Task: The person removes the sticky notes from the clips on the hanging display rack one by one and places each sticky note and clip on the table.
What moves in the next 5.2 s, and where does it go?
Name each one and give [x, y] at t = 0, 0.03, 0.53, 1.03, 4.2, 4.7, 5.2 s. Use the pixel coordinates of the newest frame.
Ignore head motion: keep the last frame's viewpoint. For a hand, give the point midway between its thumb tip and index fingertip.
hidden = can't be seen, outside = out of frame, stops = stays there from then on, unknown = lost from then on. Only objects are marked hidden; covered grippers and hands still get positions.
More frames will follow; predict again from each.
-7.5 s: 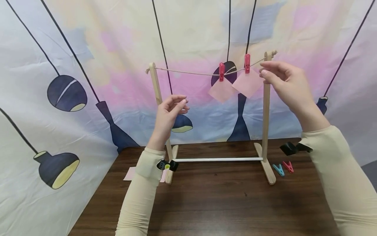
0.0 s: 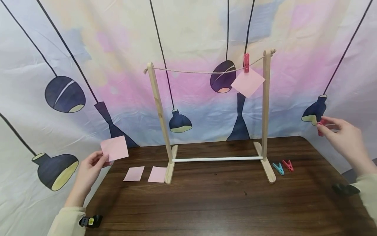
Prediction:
pink sticky note: [115, 149] [114, 150] [115, 164] [116, 176] [115, 196] stops
red clip: [321, 128] [321, 129] [317, 147] [315, 157] hidden [308, 166] [308, 166]
left hand: [103, 155] [103, 156] [103, 170] [103, 181] [100, 197] [99, 195] [109, 179]
right hand: [317, 121] [317, 123] [314, 142] [310, 152] unknown

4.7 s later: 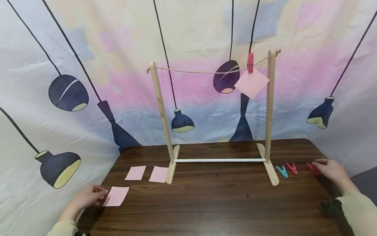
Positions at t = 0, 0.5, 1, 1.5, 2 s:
left hand: [100, 193] [111, 178] [132, 159] [151, 143] [169, 131]

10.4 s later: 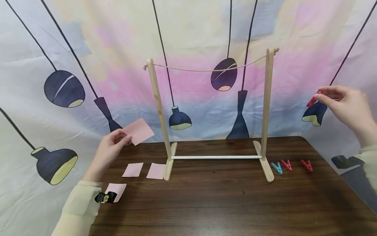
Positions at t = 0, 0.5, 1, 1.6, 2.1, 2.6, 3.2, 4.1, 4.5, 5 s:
pink sticky note: [138, 132] [137, 138] [140, 149] [142, 166] [143, 176] [142, 184] [142, 189] [141, 191] stops
red clip: [313, 100] [310, 114] [307, 128] [308, 141] [309, 154] [311, 162] [304, 166] hidden hidden hidden
left hand: [126, 137] [123, 141] [126, 149] [130, 163] [131, 172] [130, 180] [131, 186] stops
right hand: [314, 92] [308, 108] [304, 122] [303, 136] [304, 146] [307, 154] [300, 159] [298, 161] stops

